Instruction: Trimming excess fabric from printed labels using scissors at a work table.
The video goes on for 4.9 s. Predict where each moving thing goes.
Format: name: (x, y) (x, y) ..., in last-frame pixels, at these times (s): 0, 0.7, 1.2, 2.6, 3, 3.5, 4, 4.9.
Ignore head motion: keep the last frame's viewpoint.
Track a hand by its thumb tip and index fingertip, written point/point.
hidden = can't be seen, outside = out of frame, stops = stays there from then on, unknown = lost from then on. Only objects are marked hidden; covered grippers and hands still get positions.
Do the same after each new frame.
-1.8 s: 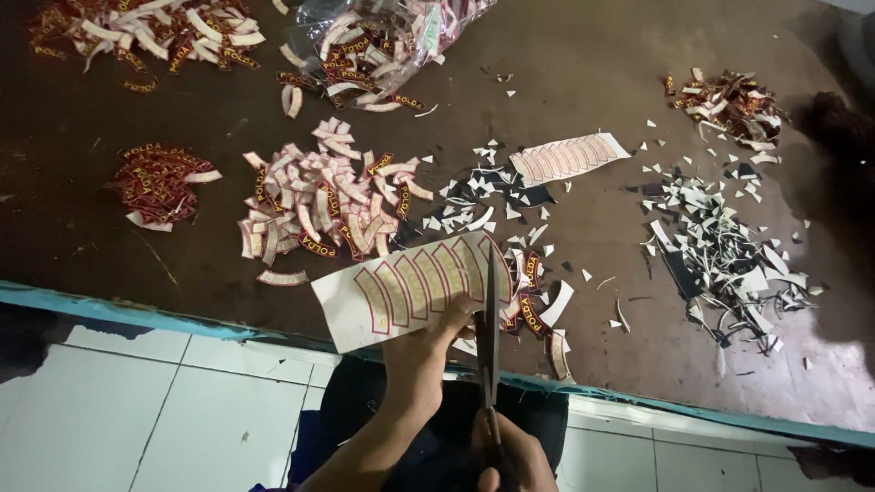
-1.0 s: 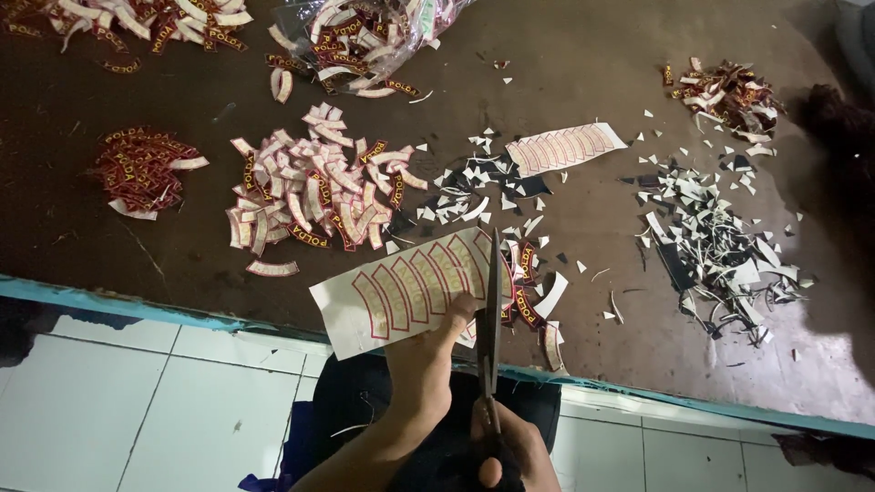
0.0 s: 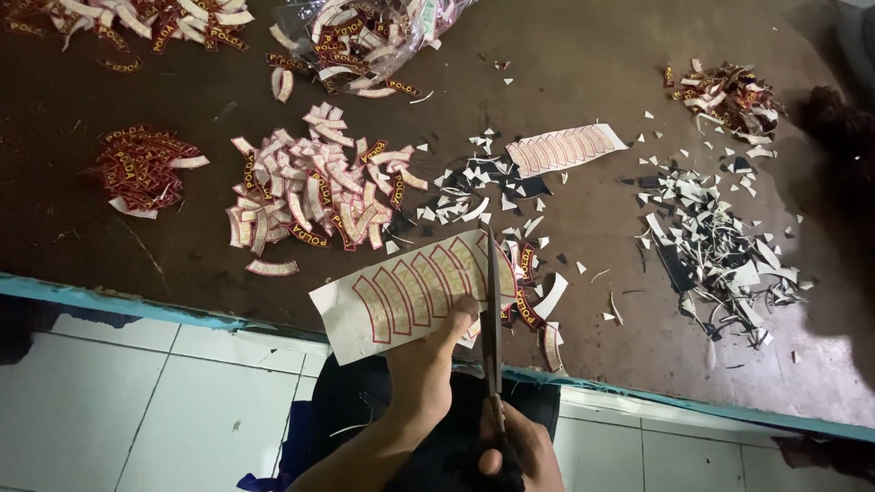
large black-handled scissors: (492, 359) (496, 360) (502, 356) (507, 352) (509, 351) (508, 358) (510, 353) (513, 328)
white fabric strip with red-outlined labels: (409, 294) (412, 288) (420, 299) (425, 298) (426, 297) (427, 293) (425, 295) (428, 269)
left hand: (472, 316)/(461, 299) (465, 304)/(438, 284) (487, 313)/(473, 318) (489, 318)/(476, 313) (485, 318)/(477, 332) (483, 318)/(470, 329) (487, 317)/(479, 313) (484, 298)/(471, 336)
right hand: (484, 444)/(491, 446) (483, 442)/(504, 450) (499, 447)/(494, 439) (495, 438)/(508, 442) (493, 432)/(508, 441) (508, 449)/(511, 446) (499, 440)/(510, 442) (495, 401)/(515, 421)

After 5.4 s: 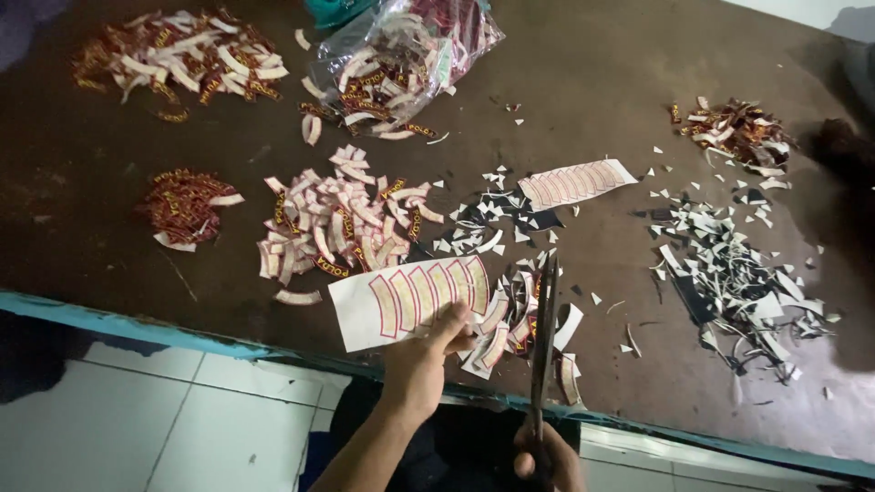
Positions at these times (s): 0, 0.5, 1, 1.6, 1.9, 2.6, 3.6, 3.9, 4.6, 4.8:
large black-handled scissors: (541, 366) (521, 389) (499, 412) (496, 398) (497, 400) (516, 395) (536, 392) (536, 391) (543, 387) (548, 391)
white fabric strip with red-outlined labels: (407, 301) (413, 306) (423, 321) (426, 329) (426, 333) (435, 337) (458, 331) (459, 329) (462, 315) (471, 330)
left hand: (459, 308)/(472, 323) (469, 323)/(463, 327) (489, 337)/(461, 302) (497, 343)/(479, 341) (494, 341)/(481, 342) (502, 357)/(487, 354) (513, 359)/(492, 370) (514, 362)/(496, 354) (501, 369)/(506, 356) (516, 356)/(504, 378)

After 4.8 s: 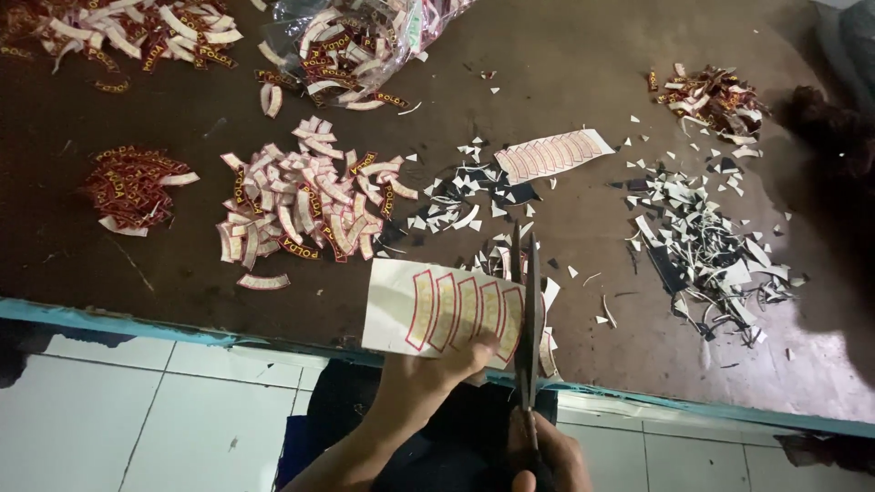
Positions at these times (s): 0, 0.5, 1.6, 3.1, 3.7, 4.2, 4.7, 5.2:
large black-handled scissors: (526, 369) (530, 362) (538, 347) (497, 368) (498, 365) (500, 363) (507, 359) (508, 366)
white fabric strip with red-outlined labels: (446, 312) (445, 310) (423, 280) (431, 295) (431, 291) (432, 292) (438, 291) (441, 296)
left hand: (493, 337)/(481, 360) (489, 342)/(480, 339) (461, 314)/(458, 352) (482, 319)/(466, 303) (476, 327)/(491, 311) (481, 320)/(467, 318) (485, 318)/(462, 291) (484, 324)/(461, 307)
right hand: (518, 458)/(519, 462) (510, 459)/(524, 450) (514, 418)/(525, 428) (487, 453)/(477, 449) (485, 449)/(482, 454) (484, 452)/(489, 456) (494, 449)/(498, 442) (498, 456)/(512, 459)

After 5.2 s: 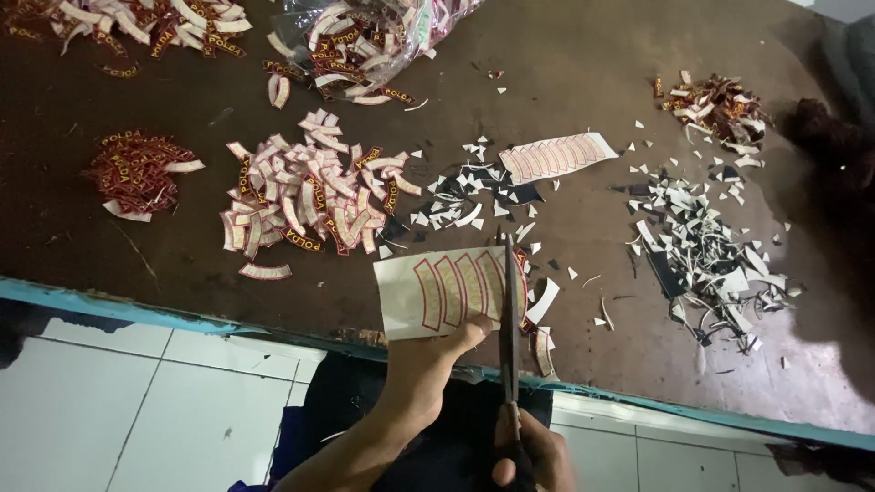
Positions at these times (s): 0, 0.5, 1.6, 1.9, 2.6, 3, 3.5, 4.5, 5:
large black-handled scissors: (509, 364) (514, 361) (518, 343) (526, 342) (532, 341) (525, 337) (514, 318) (511, 349) (490, 339)
white fabric strip with red-outlined labels: (446, 291) (458, 296) (460, 279) (468, 282) (471, 280) (463, 273) (459, 265) (433, 249) (433, 254)
left hand: (487, 321)/(465, 303) (497, 333)/(484, 306) (503, 296)/(491, 276) (513, 295)/(497, 271) (510, 303)/(508, 282) (496, 297)/(473, 273) (498, 289)/(485, 300) (450, 266)/(442, 246) (467, 278)/(448, 261)
right hand: (497, 452)/(509, 456) (497, 446)/(503, 455) (506, 418)/(513, 438) (521, 426)/(525, 433) (521, 421)/(537, 437) (508, 414)/(520, 429) (496, 388)/(510, 406) (485, 405)/(483, 426) (484, 424)/(476, 426)

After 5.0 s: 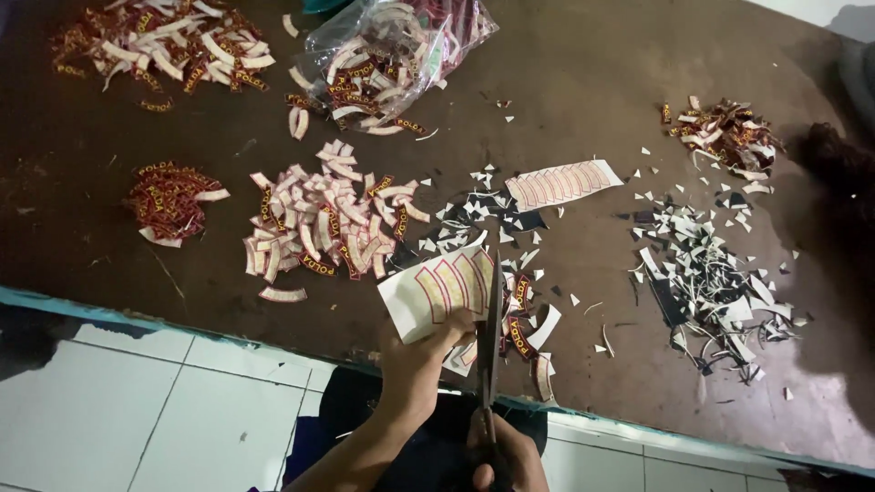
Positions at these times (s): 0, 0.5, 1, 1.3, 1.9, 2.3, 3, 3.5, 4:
large black-handled scissors: (488, 372) (484, 372) (481, 369) (483, 367) (491, 367) (503, 364) (517, 371) (522, 373) (526, 369)
white fabric strip with red-outlined labels: (437, 292) (435, 297) (433, 297) (432, 298) (434, 298) (450, 308) (461, 309) (473, 317) (472, 318)
left hand: (468, 317)/(451, 299) (464, 329)/(450, 300) (463, 328)/(451, 301) (459, 329)/(445, 296) (461, 327)/(455, 303) (480, 335)/(468, 311) (480, 343)/(483, 335) (496, 347)/(501, 341) (499, 356)/(497, 347)
right hand: (479, 454)/(475, 451) (476, 464)/(477, 459) (475, 459)/(476, 456) (473, 457)/(480, 457) (474, 449)/(494, 462) (498, 446)/(499, 451) (499, 457)/(520, 467) (516, 457)/(515, 459) (513, 458)/(524, 463)

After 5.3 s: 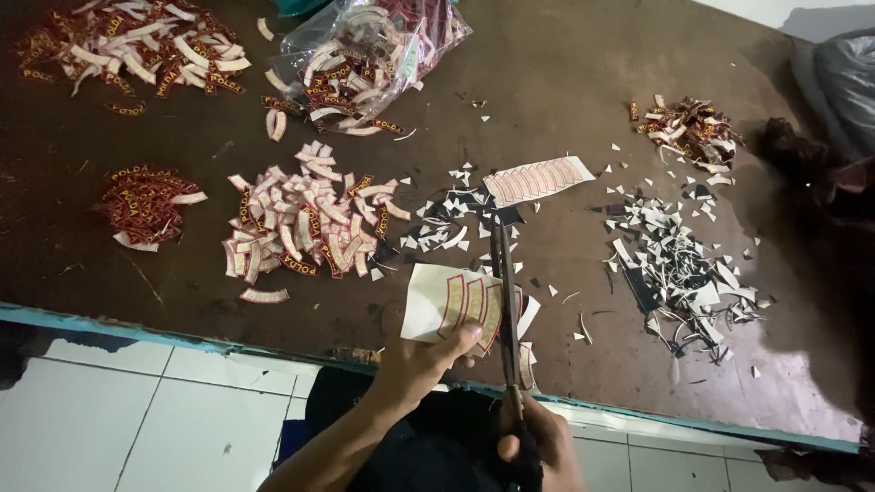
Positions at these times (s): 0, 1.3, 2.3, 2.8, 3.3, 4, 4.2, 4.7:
large black-handled scissors: (510, 351) (512, 352) (484, 367) (482, 363) (484, 364) (481, 357) (486, 361) (493, 363)
white fabric strip with red-outlined labels: (454, 306) (427, 277) (435, 289) (433, 288) (434, 287) (430, 285) (435, 290) (441, 297)
left hand: (475, 331)/(478, 325) (445, 299)/(447, 286) (460, 317)/(466, 317) (461, 314)/(465, 313) (462, 314)/(467, 314) (460, 316)/(466, 309) (465, 319)/(465, 327) (471, 327)/(469, 332)
right hand: (502, 431)/(509, 438) (500, 430)/(482, 413) (484, 461)/(477, 453) (481, 454)/(479, 452) (482, 457)/(482, 452) (477, 449)/(485, 450) (482, 454)/(490, 448) (492, 457)/(499, 450)

